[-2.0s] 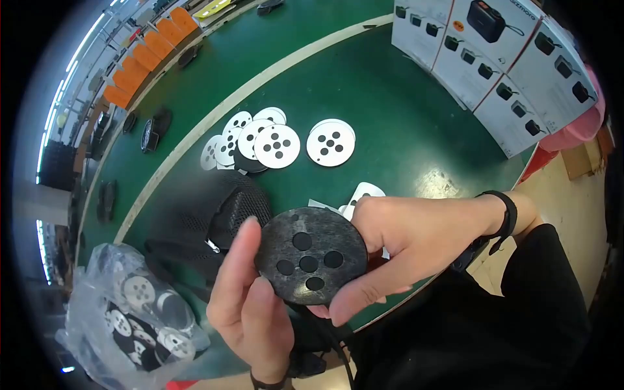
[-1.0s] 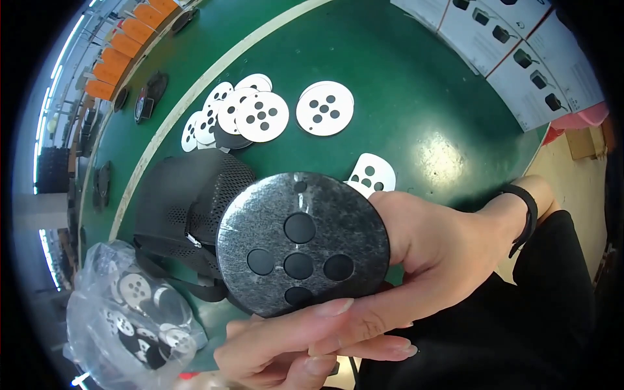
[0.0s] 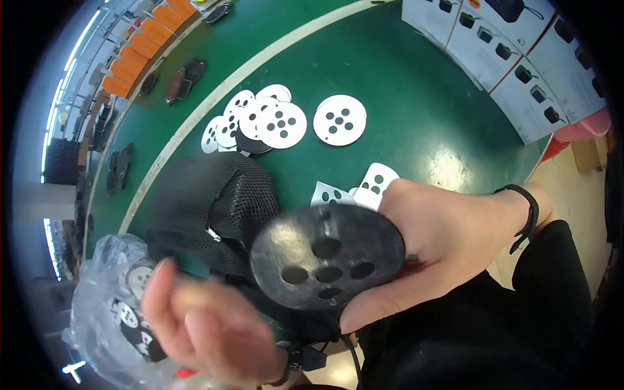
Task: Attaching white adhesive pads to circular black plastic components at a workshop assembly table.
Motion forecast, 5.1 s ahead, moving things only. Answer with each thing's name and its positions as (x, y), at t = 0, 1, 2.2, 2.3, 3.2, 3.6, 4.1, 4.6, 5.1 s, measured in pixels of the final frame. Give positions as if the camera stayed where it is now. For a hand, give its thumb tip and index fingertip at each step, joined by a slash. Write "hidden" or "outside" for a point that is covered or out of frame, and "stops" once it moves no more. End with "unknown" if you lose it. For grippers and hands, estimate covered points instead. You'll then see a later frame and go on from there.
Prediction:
black round adhesive pad: (328, 256) (321, 225) (392, 40) (393, 40) (376, 365) (363, 372) hidden hidden hidden
smoky round plastic cover: (179, 86) (179, 86) (201, 51) (188, 38) (253, 205) (285, 235) (357, 329) (377, 330) (391, 326)
left hand: (181, 320)/(159, 252) (317, 265)/(226, 211) (199, 60)/(194, 59) (184, 52)/(184, 44) (228, 281)/(196, 201) (242, 320)/(205, 248) (272, 364)/(260, 325) outside/(233, 374) outside/(285, 356)
right hand: (363, 305)/(369, 281) (419, 203)/(387, 144) (440, 49)/(447, 22) (439, 49)/(448, 24) (408, 336)/(415, 335) (444, 328)/(453, 375) (441, 316)/(425, 337) (399, 315)/(383, 338) (410, 308)/(401, 337)

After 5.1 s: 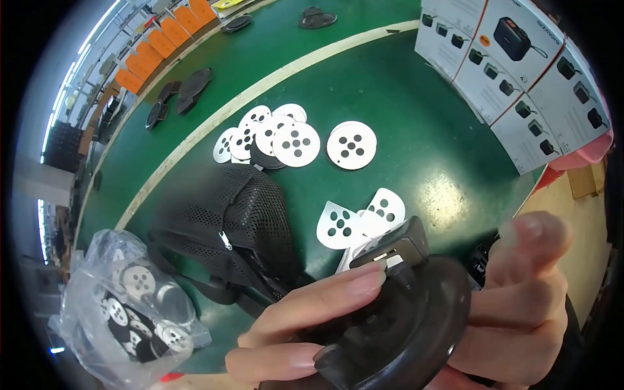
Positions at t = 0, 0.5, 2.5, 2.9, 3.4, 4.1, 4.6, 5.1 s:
black round adhesive pad: hidden (330, 325) (322, 312) (418, 264) (391, 255) (259, 19) stops
smoky round plastic cover: (390, 331) (235, 340) (304, 322) (421, 248) (396, 245) (258, 19) stops
smoky round plastic cover: (195, 84) (195, 84) (195, 84) (195, 84) (195, 84) (195, 84) (274, 20) (323, 32)
left hand: (304, 383)/(308, 344) (339, 322)/(309, 268) (342, 326)/(275, 247) (338, 289)/(272, 230) (301, 294)/(253, 226) (344, 261)/(320, 202) (364, 269)/(355, 215) (360, 267)/(357, 219)
right hand: (413, 306)/(408, 325) (401, 282)/(406, 294) (387, 269)/(419, 288) (368, 249)/(397, 251) (357, 271)/(382, 201) (250, 76)/(257, 80) (282, 41)/(306, 17) (338, 22)/(334, 20)

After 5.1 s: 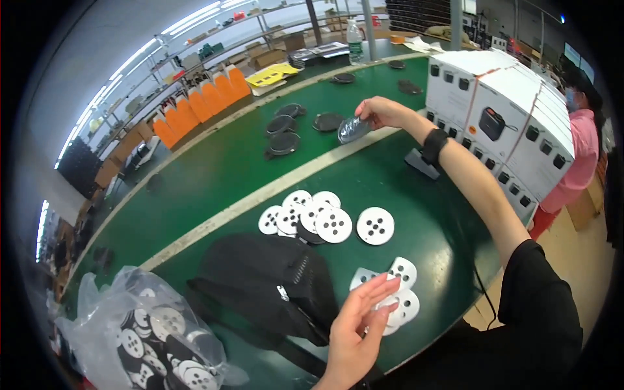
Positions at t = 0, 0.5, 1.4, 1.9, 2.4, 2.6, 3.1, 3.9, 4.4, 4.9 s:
smoky round plastic cover: (354, 130) (386, 169) stops
black round adhesive pad: (375, 225) (376, 225) (375, 216) (358, 313) (455, 274) (503, 262) (491, 307) (402, 240) (380, 245) (414, 255)
white backing paper with holes: (375, 225) (375, 225) (373, 216) hidden hidden hidden hidden (385, 240) (493, 256) (379, 311)
left hand: (390, 308)/(387, 274) (372, 297)/(362, 267) (369, 298)/(355, 262) (377, 300)/(371, 258) (429, 283)/(418, 201) (454, 278)/(466, 198) (448, 297)/(461, 242) (358, 260)/(352, 236) (316, 233)/(318, 205) (352, 242)/(358, 216)
right hand: (363, 117)/(359, 114) (384, 230)/(375, 205) (386, 227)/(363, 200) (375, 294)/(357, 290) (452, 227)/(445, 245) (485, 244)/(471, 248) (488, 275)/(475, 287) (410, 262)/(422, 260) (519, 265)/(510, 269) (414, 273)/(410, 273)

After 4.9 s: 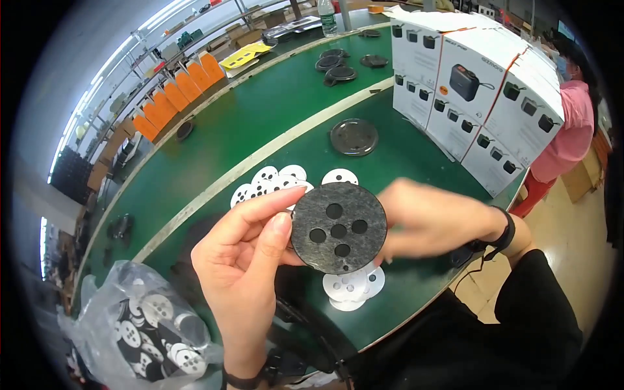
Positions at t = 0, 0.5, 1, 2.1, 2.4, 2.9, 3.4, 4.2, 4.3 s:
smoky round plastic cover: (354, 137) (354, 137) (354, 137) (345, 140) (344, 148) (346, 210) (367, 253) (333, 263) (337, 265)
black round adhesive pad: (338, 228) (377, 258) (392, 256) (497, 234) (492, 242) (445, 284) (384, 323) (350, 303) (352, 305)
left hand: (283, 214)/(291, 187) (325, 251)/(323, 229) (344, 250)/(349, 236) (359, 146)/(335, 109) (350, 145)/(345, 127) (334, 198)/(330, 165) (340, 267)/(330, 251) (302, 282)/(283, 238) (302, 290)/(286, 242)
right hand: (367, 247)/(368, 247) (403, 254)/(426, 238) (415, 253)/(435, 238) (508, 221)/(518, 226) (506, 236)/(514, 243) (462, 258)/(465, 249) (402, 304)/(395, 300) (376, 291)/(372, 279) (378, 290)/(375, 285)

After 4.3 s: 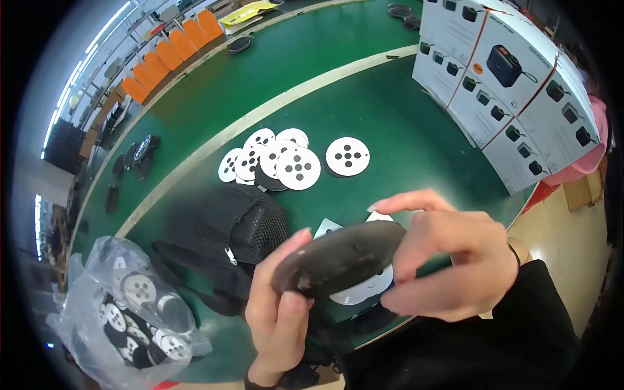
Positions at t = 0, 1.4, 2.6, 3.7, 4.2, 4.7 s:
smoky round plastic cover: (339, 258) (391, 291) (347, 264) (342, 260) (336, 269) (327, 265)
black round adhesive pad: (361, 320) hidden (355, 287) (338, 274) (331, 282) (323, 272)
left hand: (300, 298)/(280, 231) (311, 350)/(333, 284) (338, 311)/(293, 264) (326, 300)/(292, 254) (318, 301)/(280, 259) (311, 298)/(279, 257)
right hand: (391, 301)/(392, 300) (404, 332)/(420, 342) (385, 291)/(430, 272) (380, 258)/(397, 234) (381, 268)/(392, 292) (369, 230)/(386, 198)

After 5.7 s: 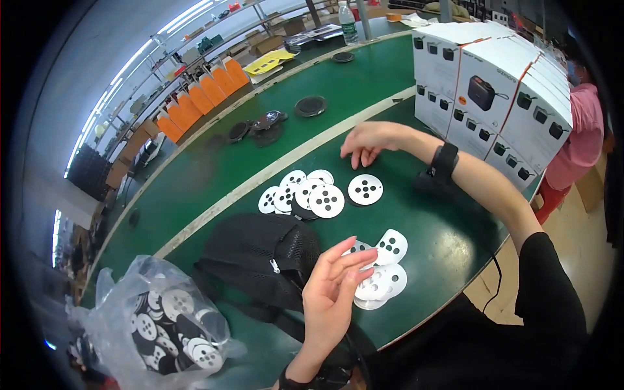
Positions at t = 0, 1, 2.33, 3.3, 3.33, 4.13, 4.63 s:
smoky round plastic cover: (269, 121) (284, 110) (395, 154) (403, 154) stops
white-backed round adhesive pad: (366, 189) (366, 189) (366, 189) (334, 269) (336, 266) (340, 275) (348, 276)
left hand: (359, 267)/(355, 237) (383, 280)/(394, 267) (372, 276)/(384, 266) (322, 278)/(313, 245) (321, 281)/(313, 247) (348, 310)/(326, 265) (357, 306)/(341, 262)
right hand: (347, 147)/(350, 156) (299, 102)/(297, 103) (406, 140)/(405, 135) (368, 255)/(375, 235) (370, 238)/(381, 224) (358, 282)/(367, 290) (368, 297)/(383, 294)

